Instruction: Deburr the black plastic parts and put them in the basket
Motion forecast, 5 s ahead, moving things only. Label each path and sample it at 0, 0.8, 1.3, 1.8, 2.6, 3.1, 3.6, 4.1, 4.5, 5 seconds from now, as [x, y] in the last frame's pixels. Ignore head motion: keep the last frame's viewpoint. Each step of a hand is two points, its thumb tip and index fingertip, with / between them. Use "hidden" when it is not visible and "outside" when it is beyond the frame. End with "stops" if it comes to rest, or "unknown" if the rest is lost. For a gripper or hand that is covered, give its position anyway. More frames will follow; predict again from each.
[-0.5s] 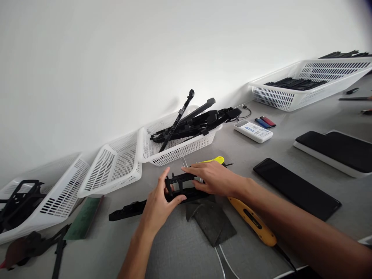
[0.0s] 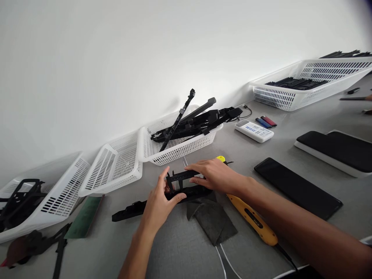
black caliper: [191, 174] [207, 151] [188, 175] [189, 175] [188, 179] [187, 179] [186, 179] [190, 168] [204, 158] [202, 167]
long narrow black plastic part: [169, 198] [186, 181] [198, 188] [198, 189] [198, 190] [198, 190] [197, 189] [197, 187] [188, 187] [183, 189]
left hand: [184, 191]/[168, 166] [162, 182]/[162, 190] [181, 188]/[175, 178] [182, 189]/[165, 166] [181, 187]/[171, 169] [181, 187]/[172, 170] [181, 188]/[172, 170] [176, 184]/[164, 164] [161, 183]/[165, 178] [150, 185]/[156, 180]
right hand: [190, 180]/[185, 172] [203, 152]/[200, 151] [191, 176]/[183, 169] [189, 182]/[183, 173] [187, 185]/[182, 175] [187, 185]/[180, 175] [187, 184]/[180, 175] [194, 173]/[188, 168] [204, 161]/[202, 158] [200, 165]/[199, 163]

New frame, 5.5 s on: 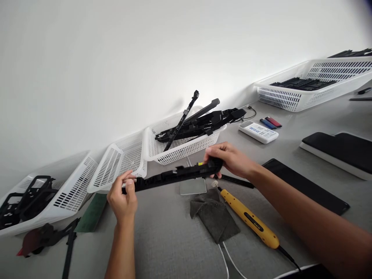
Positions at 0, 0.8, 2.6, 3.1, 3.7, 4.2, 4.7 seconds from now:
long narrow black plastic part: [173, 176] [158, 148] [118, 181] [120, 178] stops
long black plastic part with angled wide end: hidden hidden [208, 127] [211, 127] [203, 130] [198, 132] [124, 207]
left hand: [131, 179]/[133, 172] [134, 177]/[132, 169] [88, 188]/[92, 189] [123, 184]/[111, 181] [170, 182]/[170, 173] [170, 181]/[147, 168] [154, 195]/[162, 174]
right hand: [205, 152]/[206, 163] [207, 173]/[209, 167] [217, 139]/[219, 122] [232, 126]/[245, 111] [241, 118]/[241, 114] [268, 110]/[270, 105] [197, 157]/[213, 164]

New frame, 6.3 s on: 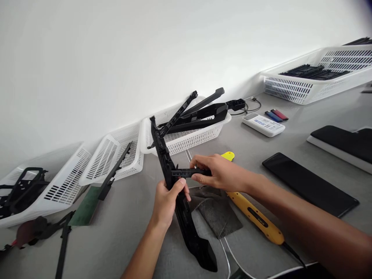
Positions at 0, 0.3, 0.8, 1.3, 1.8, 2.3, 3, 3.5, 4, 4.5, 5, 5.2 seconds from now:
black caliper: [195, 172] [192, 167] [191, 162] [190, 160] [190, 166] [190, 168] [195, 152] [193, 151] [189, 164] [190, 168] stops
long black plastic part with angled wide end: [177, 190] [178, 194] [183, 195] [177, 194] [177, 199] [179, 204] [184, 213] [180, 216] [179, 223] stops
left hand: [186, 177]/[186, 191] [183, 173]/[183, 187] [185, 177]/[190, 181] [172, 170]/[187, 191] [179, 171]/[184, 187] [182, 173]/[182, 186] [186, 188]/[185, 171] [182, 175]/[180, 183] [177, 171]/[186, 173] [180, 172]/[184, 174] stops
right hand: [193, 177]/[191, 172] [191, 174]/[190, 163] [196, 167]/[192, 161] [195, 165]/[188, 158] [193, 170]/[186, 161] [192, 173]/[185, 163] [198, 157]/[193, 149] [198, 157]/[193, 150] [194, 167]/[187, 159] [192, 172]/[186, 163] [191, 176]/[186, 159] [188, 175]/[194, 163]

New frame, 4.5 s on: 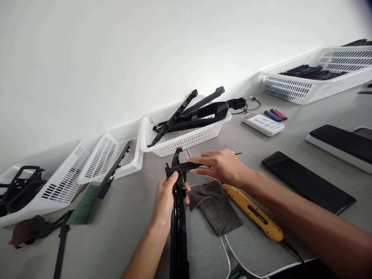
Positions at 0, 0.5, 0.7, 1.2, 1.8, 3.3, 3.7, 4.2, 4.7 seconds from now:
black caliper: [191, 166] [192, 166] [192, 166] [192, 166] [192, 167] [193, 165] [182, 209] [184, 178] [193, 155]
long black plastic part with angled wide end: [178, 221] [180, 222] [180, 221] [181, 222] [182, 222] [181, 220] [176, 220] [183, 195] [168, 157]
left hand: [181, 171]/[184, 172] [180, 171]/[186, 174] [181, 171]/[185, 174] [182, 172]/[183, 177] [187, 174]/[182, 177] [163, 168]/[184, 175] [157, 168]/[166, 162] [169, 169]/[186, 164] [171, 168]/[182, 172]
right hand: [192, 171]/[186, 161] [191, 174]/[187, 158] [189, 173]/[194, 161] [189, 172]/[199, 168] [189, 172]/[200, 168] [191, 172]/[201, 168] [188, 223]/[194, 206] [185, 190]/[190, 188] [199, 160]/[196, 160]

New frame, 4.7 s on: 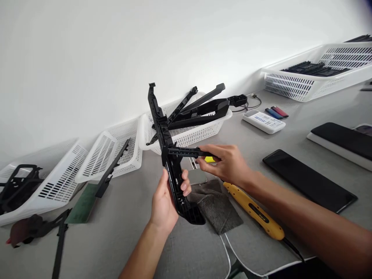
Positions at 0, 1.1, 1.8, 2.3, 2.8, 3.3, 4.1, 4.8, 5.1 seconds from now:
black caliper: [193, 153] [185, 166] [184, 168] [184, 169] [203, 156] [193, 162] stops
long black plastic part with angled wide end: [167, 155] [169, 165] [168, 163] [169, 163] [140, 153] [145, 149] [147, 155] [174, 194] [174, 208]
yellow utility knife: [210, 159] [210, 159] [210, 159] [210, 159] [210, 159] [209, 152] [196, 146] [194, 159] [196, 153]
left hand: [171, 167]/[182, 171] [151, 168]/[177, 161] [165, 170]/[174, 161] [167, 170]/[176, 162] [143, 166]/[152, 158] [154, 167]/[162, 164] [153, 166]/[159, 159] [171, 168]/[176, 167] [174, 180]/[165, 152]
right hand: [199, 158]/[197, 158] [194, 170]/[188, 166] [194, 171]/[183, 165] [194, 171]/[183, 166] [206, 158]/[204, 156] [209, 153]/[202, 151] [201, 164]/[198, 158] [190, 167]/[201, 164] [193, 159]/[203, 159]

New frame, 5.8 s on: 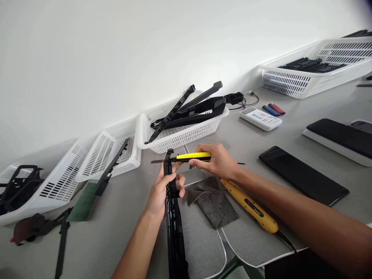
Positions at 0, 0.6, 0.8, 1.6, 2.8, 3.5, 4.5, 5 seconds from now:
long black plastic part with angled wide end: [173, 217] [170, 220] [169, 219] [175, 219] [168, 210] [169, 209] [169, 213] [175, 185]
yellow utility knife: [189, 157] [191, 151] [192, 149] [193, 147] [188, 163] [191, 160] [191, 165] [196, 150]
left hand: [179, 173]/[174, 156] [171, 164]/[170, 165] [172, 164]/[173, 162] [178, 181]/[176, 159] [172, 177]/[171, 156] [173, 178]/[174, 163] [169, 183]/[171, 159] [177, 170]/[179, 165]
right hand: [187, 162]/[198, 162] [190, 155]/[200, 156] [191, 152]/[202, 155] [192, 149]/[203, 153] [189, 167]/[203, 166] [192, 162]/[206, 163] [194, 165]/[210, 164] [196, 146]/[211, 153]

